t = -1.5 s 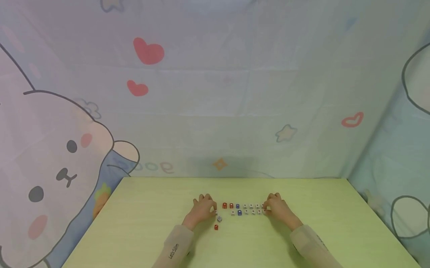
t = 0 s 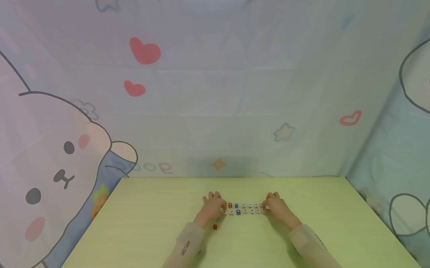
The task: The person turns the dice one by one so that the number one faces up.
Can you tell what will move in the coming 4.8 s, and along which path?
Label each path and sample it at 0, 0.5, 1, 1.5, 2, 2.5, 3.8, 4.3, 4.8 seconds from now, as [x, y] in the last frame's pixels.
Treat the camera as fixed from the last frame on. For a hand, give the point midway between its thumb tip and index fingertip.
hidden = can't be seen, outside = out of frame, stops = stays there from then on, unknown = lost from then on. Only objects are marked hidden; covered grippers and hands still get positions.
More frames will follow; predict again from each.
white die: [218, 219] [218, 218] [218, 218] [216, 218] [216, 216] [216, 214] [217, 206] stops
left hand: [224, 207] [218, 212] [216, 215] [215, 213] [215, 210] [216, 211] [216, 201] [214, 211] [215, 222]

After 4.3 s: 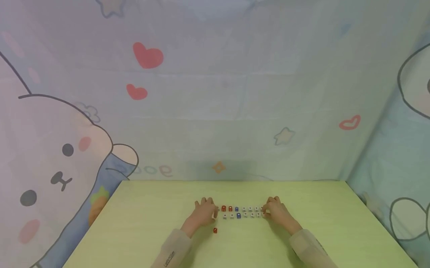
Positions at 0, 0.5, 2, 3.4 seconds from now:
red die: [215, 230] [215, 231] [210, 228] [220, 216]
left hand: [214, 214] [215, 225] [207, 223] [216, 212]

